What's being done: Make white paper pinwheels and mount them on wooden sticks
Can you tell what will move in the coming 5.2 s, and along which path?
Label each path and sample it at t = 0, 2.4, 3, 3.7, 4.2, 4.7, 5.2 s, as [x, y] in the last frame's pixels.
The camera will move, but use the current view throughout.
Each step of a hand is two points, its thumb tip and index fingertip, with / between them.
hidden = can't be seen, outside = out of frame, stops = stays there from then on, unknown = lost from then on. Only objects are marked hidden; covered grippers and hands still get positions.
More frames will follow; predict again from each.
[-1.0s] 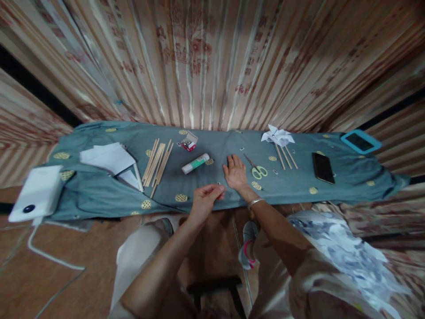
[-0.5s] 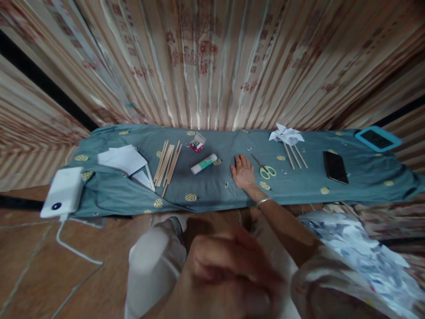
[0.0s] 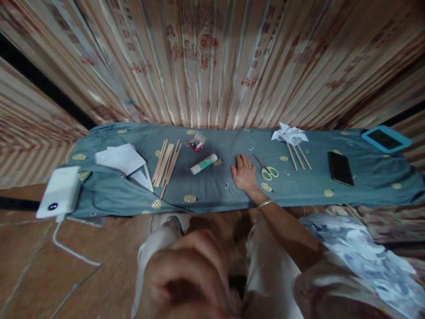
white paper square: [124, 158] [122, 156] [123, 156] [126, 160] [199, 151] [254, 155] [239, 176]
left hand: [225, 299]/[221, 298] [126, 161]/[125, 163] [133, 159]/[126, 162] [112, 156]/[110, 157] [183, 147]/[176, 151] [239, 162]/[238, 163] [241, 192]/[243, 192]
right hand: [232, 166]/[237, 157] [233, 166]/[237, 157] [233, 166]/[236, 157] [233, 166]/[237, 157] [235, 165]/[236, 157] [250, 154]/[245, 149] [248, 191]/[238, 186]

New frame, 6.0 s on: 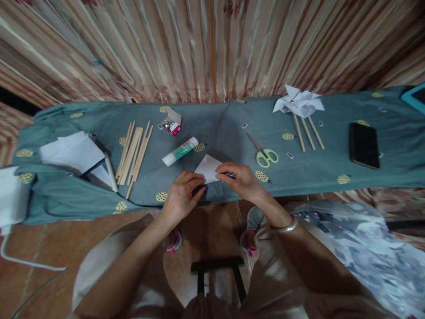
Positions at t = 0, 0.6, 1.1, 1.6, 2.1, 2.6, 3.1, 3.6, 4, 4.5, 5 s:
left hand: [205, 186]/[208, 184] [202, 186]/[204, 181] [212, 204]/[219, 190] [204, 200]/[211, 186] [205, 201]/[211, 184] [204, 201]/[211, 183] [205, 201]/[211, 183] [204, 201]/[208, 180] [203, 200]/[208, 182] [192, 202]/[197, 191] [193, 199]/[196, 195]
right hand: [217, 175]/[214, 178] [212, 169]/[210, 172] [209, 166]/[206, 169] [205, 165]/[202, 166] [205, 164]/[203, 166] [206, 163]/[203, 166] [205, 163]/[203, 163] [204, 170]/[207, 154] [212, 169]/[220, 152] [227, 164]/[230, 150] [232, 158]/[226, 148]

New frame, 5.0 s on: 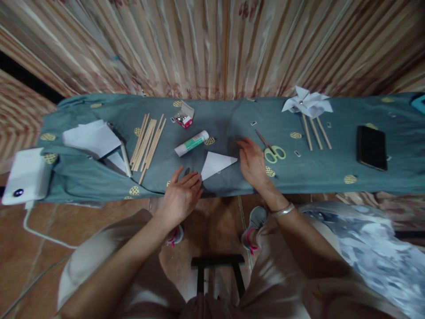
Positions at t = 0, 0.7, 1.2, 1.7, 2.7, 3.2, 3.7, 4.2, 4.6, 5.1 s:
white paper square: [216, 163] [214, 164] [218, 165] [229, 166] [231, 171] [232, 168] stops
left hand: [201, 188]/[204, 185] [203, 169]/[200, 156] [208, 166]/[204, 144] [212, 169]/[226, 162] [221, 174]/[222, 175] [229, 194]/[242, 180] [229, 196]/[239, 178] stops
right hand: [240, 151]/[234, 143] [224, 161]/[219, 160] [236, 169]/[227, 167] [237, 174]/[229, 176] [243, 173]/[243, 180] [243, 173]/[245, 180] [245, 174]/[247, 178] [245, 172]/[248, 177] [240, 175]/[244, 174] [239, 175]/[246, 173]

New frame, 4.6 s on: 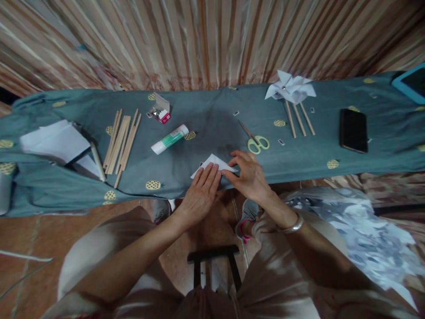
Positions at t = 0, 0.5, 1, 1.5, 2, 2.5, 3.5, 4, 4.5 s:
white paper square: [214, 163] [213, 163] [214, 163] [215, 166] [213, 167] [211, 166] [201, 155] [194, 145] [185, 132]
green-handled scissors: [254, 140] [254, 140] [254, 140] [254, 140] [254, 140] [254, 140] [254, 140] [251, 138] [224, 136]
left hand: [215, 191]/[221, 172] [214, 191]/[220, 173] [213, 191]/[220, 173] [200, 191]/[210, 172] [189, 193]/[195, 172] [189, 188]/[194, 166] [198, 158]/[191, 170] [187, 149]/[184, 160] [177, 136]/[177, 147]
right hand: [223, 170]/[227, 168] [222, 170]/[229, 168] [224, 171]/[230, 171] [233, 171]/[234, 169] [238, 170]/[234, 169] [222, 170]/[222, 165] [220, 159]/[213, 156] [256, 145]/[255, 141] [224, 141]/[226, 137]

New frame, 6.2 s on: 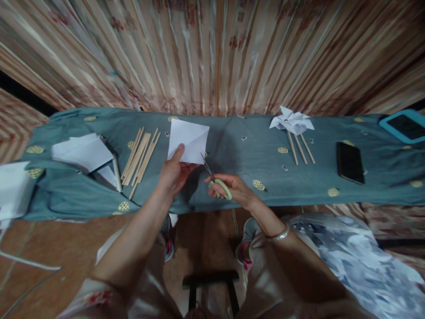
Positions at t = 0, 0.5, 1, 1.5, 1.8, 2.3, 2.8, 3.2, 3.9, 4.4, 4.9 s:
white paper square: [188, 142] [191, 142] [190, 143] [190, 143] [194, 145] [194, 145] [193, 145] [197, 148] stops
left hand: [186, 143]/[189, 144] [187, 145]/[188, 146] [187, 145]/[187, 145] [187, 145]/[186, 144] [190, 149]/[191, 149] [190, 149]/[192, 148] [191, 146]/[191, 147] [194, 149]/[194, 150] stops

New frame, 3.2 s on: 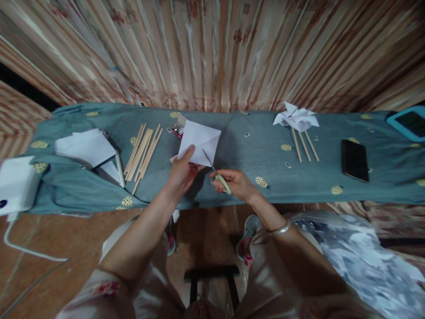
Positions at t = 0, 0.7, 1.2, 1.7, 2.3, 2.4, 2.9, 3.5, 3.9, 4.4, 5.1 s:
white paper square: [199, 144] [199, 144] [199, 144] [199, 144] [197, 142] [194, 141] [213, 154] [227, 176] [229, 160] [216, 155] [202, 142]
green-handled scissors: [216, 175] [216, 174] [216, 174] [217, 175] [218, 177] [220, 178] [248, 161] [248, 160] [255, 154] [243, 160] [226, 181]
left hand: [196, 145]/[196, 146] [196, 145]/[196, 147] [196, 146]/[196, 147] [196, 146]/[196, 148] [194, 144]/[193, 145] [192, 142]/[191, 142] [209, 154]/[208, 152] [225, 168]/[224, 171] [233, 172]/[233, 168] [223, 161]/[217, 153] [210, 151]/[204, 148]
right hand: [210, 186]/[209, 179] [209, 185]/[210, 178] [210, 186]/[209, 179] [209, 188]/[209, 180] [211, 190]/[212, 182] [215, 191]/[214, 183] [242, 164]/[239, 163] [237, 169]/[241, 159] [240, 156]/[247, 154] [232, 162]/[234, 160] [219, 192]/[217, 188]

